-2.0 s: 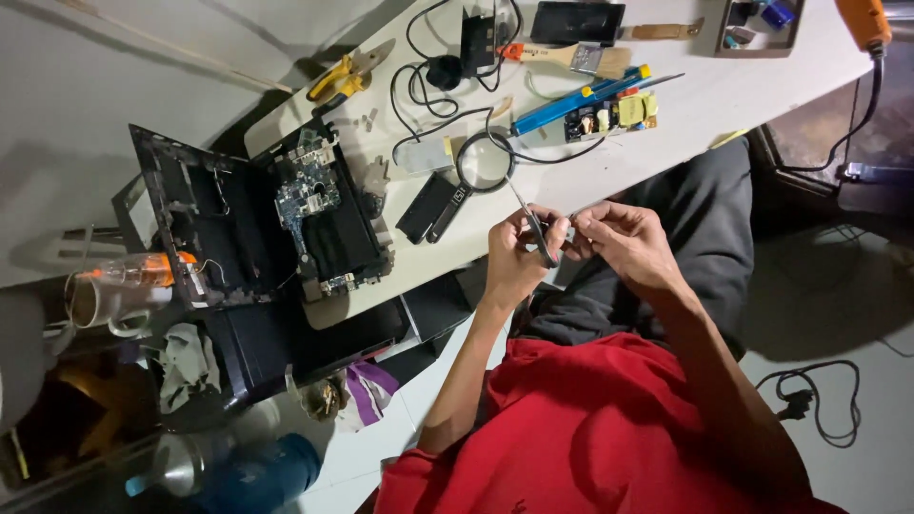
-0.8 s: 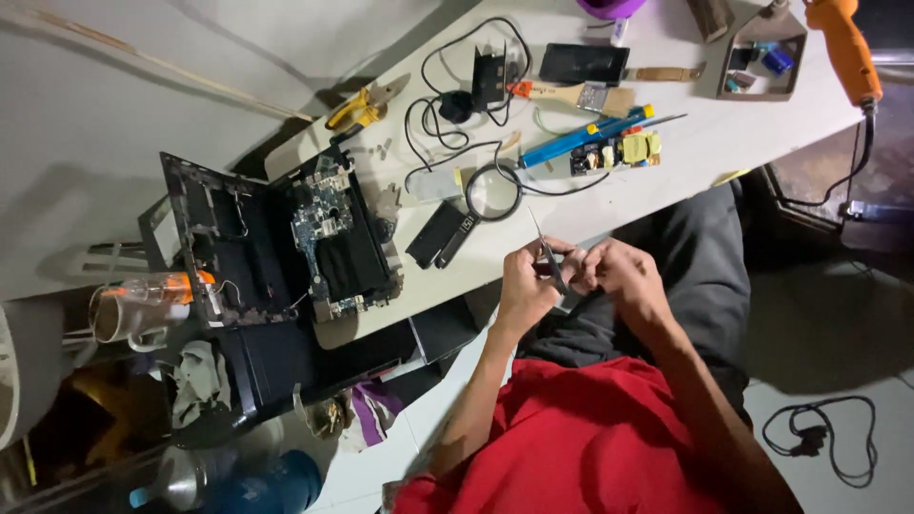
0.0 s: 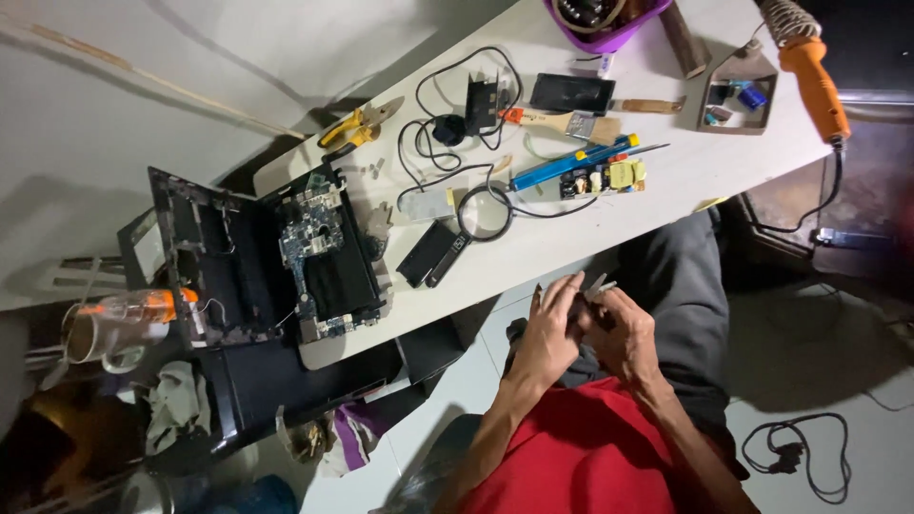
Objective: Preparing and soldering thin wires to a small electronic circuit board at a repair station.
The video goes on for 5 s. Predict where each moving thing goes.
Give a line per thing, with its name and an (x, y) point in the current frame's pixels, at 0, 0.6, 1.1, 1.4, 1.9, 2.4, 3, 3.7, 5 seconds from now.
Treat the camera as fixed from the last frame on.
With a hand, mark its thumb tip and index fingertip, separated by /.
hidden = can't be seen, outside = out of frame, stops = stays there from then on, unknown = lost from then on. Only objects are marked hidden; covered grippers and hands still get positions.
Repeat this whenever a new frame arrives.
red and grey handled scissors: (590, 294) (711, 163) (725, 139) (721, 150) stops
thin black cable with stripped wire ends: (554, 214) (554, 214) (557, 204) (557, 208) (582, 246) (584, 215) stops
left hand: (581, 317)/(581, 274) (534, 211)/(538, 202) (535, 188)/(539, 180) (537, 182)/(539, 181) (599, 250)/(606, 240) (600, 212)/(597, 201) stops
right hand: (579, 309)/(589, 308) (705, 173)/(699, 147) (700, 164)/(702, 139) (699, 196)/(706, 167) (613, 253)/(610, 243) (633, 220)/(638, 216) (629, 210)/(632, 209) stops

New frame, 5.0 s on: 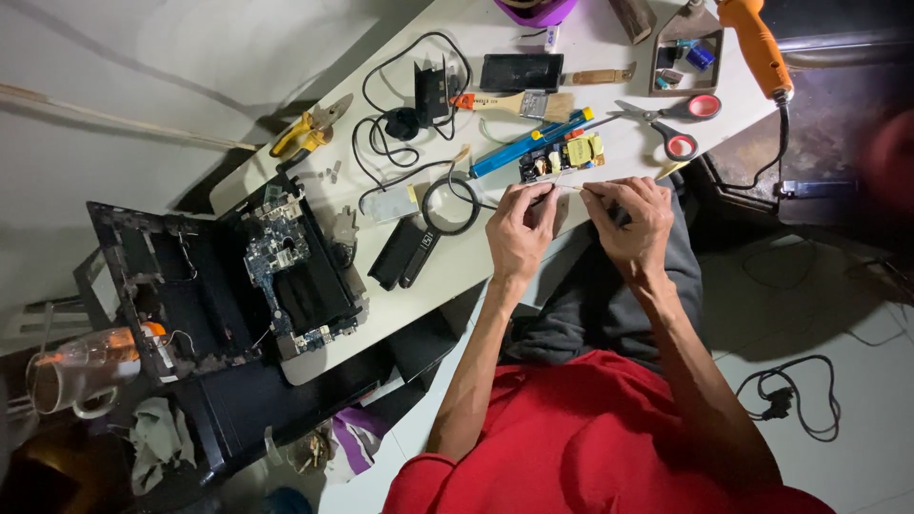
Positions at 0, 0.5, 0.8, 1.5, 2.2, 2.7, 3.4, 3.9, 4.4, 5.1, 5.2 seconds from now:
right hand: (584, 189)/(587, 185) (574, 190)/(578, 187) (568, 189)/(575, 184) (567, 191)/(571, 184) (570, 193)/(573, 190) (574, 203)/(578, 197) (572, 198)/(567, 189) (583, 194)/(583, 188) (574, 193)/(569, 189) (570, 195)/(572, 191) (571, 201)/(571, 197)

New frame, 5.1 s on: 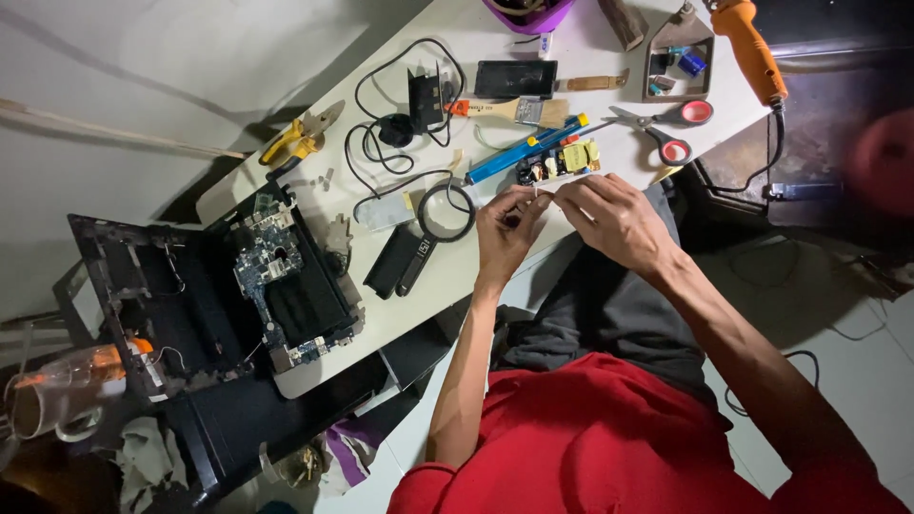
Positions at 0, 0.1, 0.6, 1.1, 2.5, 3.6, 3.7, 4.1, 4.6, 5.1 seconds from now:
right hand: (560, 199)/(561, 195) (561, 205)/(561, 201) (555, 200)/(555, 196) (573, 197)/(567, 213) (556, 196)/(552, 195) (562, 211)/(558, 215) (560, 202)/(563, 219) (555, 199)/(555, 191) (560, 197)/(559, 207) (556, 193)/(558, 191)

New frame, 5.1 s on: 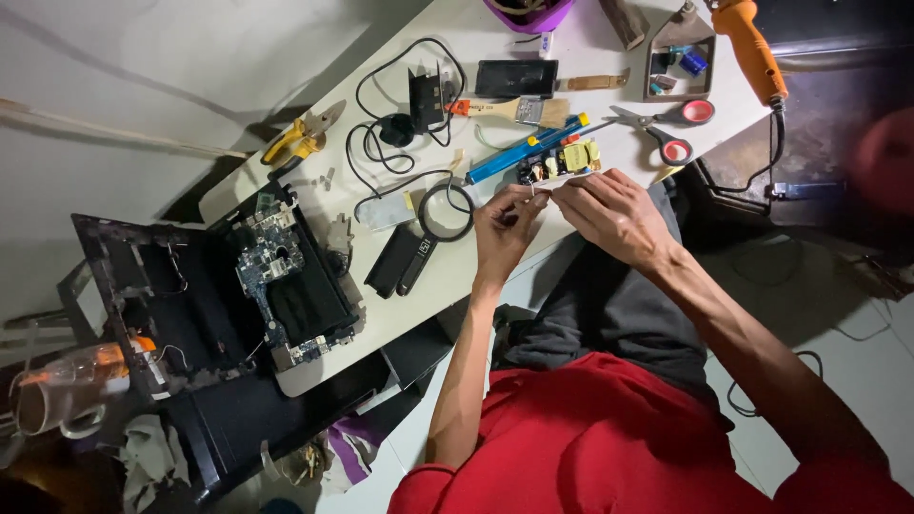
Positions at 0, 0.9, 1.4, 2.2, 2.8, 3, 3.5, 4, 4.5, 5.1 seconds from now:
thin black cable with stripped wire ends: (516, 210) (523, 218) (521, 222) (533, 215) (560, 214) (567, 215) (554, 209) (548, 213) (554, 212) (549, 223)
left hand: (545, 200)/(547, 200) (557, 204)/(561, 204) (555, 206)/(551, 212) (554, 208)/(547, 174) (569, 171)/(581, 156) (582, 197)/(585, 180) (580, 206)/(582, 200) (571, 214)/(572, 204) (581, 213)/(578, 200) (584, 215)/(583, 207)
right hand: (558, 196)/(560, 194) (566, 205)/(574, 219) (565, 213)/(567, 205) (572, 205)/(571, 194) (592, 203)/(591, 203) (593, 199)/(592, 200) (586, 202)/(585, 198) (578, 207)/(578, 195) (585, 204)/(584, 200) (583, 210)/(584, 207)

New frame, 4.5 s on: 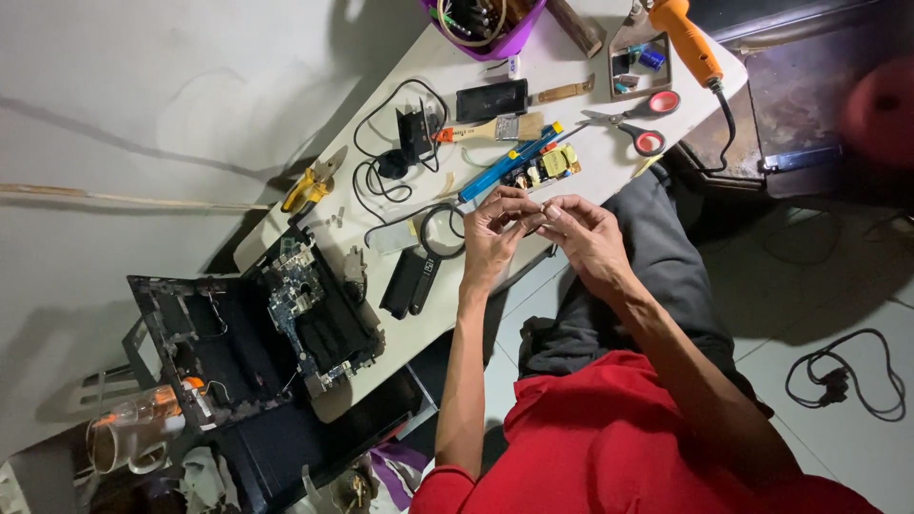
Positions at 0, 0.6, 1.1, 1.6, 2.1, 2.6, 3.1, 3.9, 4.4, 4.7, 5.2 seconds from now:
left hand: (545, 217)/(539, 206) (545, 219)/(541, 212) (549, 221)/(544, 217) (549, 221)/(545, 219) (549, 223)/(548, 220) (538, 220)/(536, 220) (538, 225)/(537, 223) (532, 214)/(531, 220) (534, 215)/(531, 221) (528, 209)/(526, 220) (534, 211)/(536, 215)
right hand: (550, 208)/(550, 205) (548, 215)/(550, 212) (567, 217)/(565, 211) (558, 222)/(563, 215) (562, 221)/(568, 234) (562, 225)/(557, 207) (546, 222)/(547, 218) (569, 213)/(567, 198) (535, 215)/(541, 211) (546, 218)/(548, 217) (541, 215)/(539, 212)

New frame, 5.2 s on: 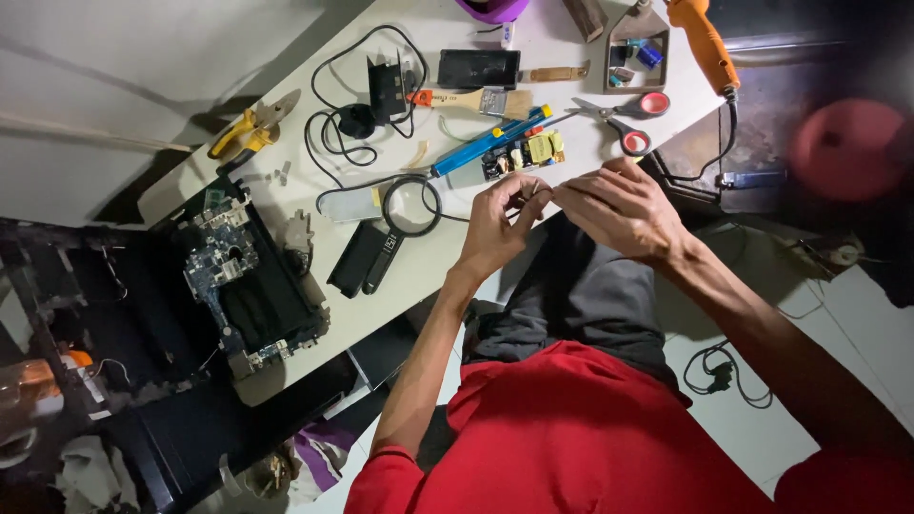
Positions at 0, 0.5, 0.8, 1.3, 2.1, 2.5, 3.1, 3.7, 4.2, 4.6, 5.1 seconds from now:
thin black cable with stripped wire ends: (518, 208) (519, 207) (515, 204) (517, 204) (508, 204) (535, 203) (521, 212) (520, 227) (511, 230) (493, 239) (502, 218)
small circuit board with yellow components: (523, 154) (523, 154) (523, 154) (523, 154) (523, 154) (523, 154) (523, 154) (543, 146) (548, 135) (473, 160) (439, 170)
left hand: (550, 194)/(549, 199) (550, 189)/(550, 195) (542, 192)/(545, 198) (547, 199)/(549, 197) (541, 191)/(543, 186) (547, 195)/(547, 163) (547, 198)/(536, 197) (553, 170)/(543, 127) (558, 160)/(551, 123) (472, 165)/(468, 127) (420, 178)/(452, 137)
right hand: (565, 199)/(562, 195) (566, 192)/(563, 202) (576, 188)/(580, 173) (564, 197)/(563, 195) (588, 189)/(585, 194) (575, 198)/(563, 190) (551, 209)/(556, 200) (549, 211)/(545, 208) (554, 215)/(544, 208) (536, 229)/(533, 219) (538, 191)/(531, 180)

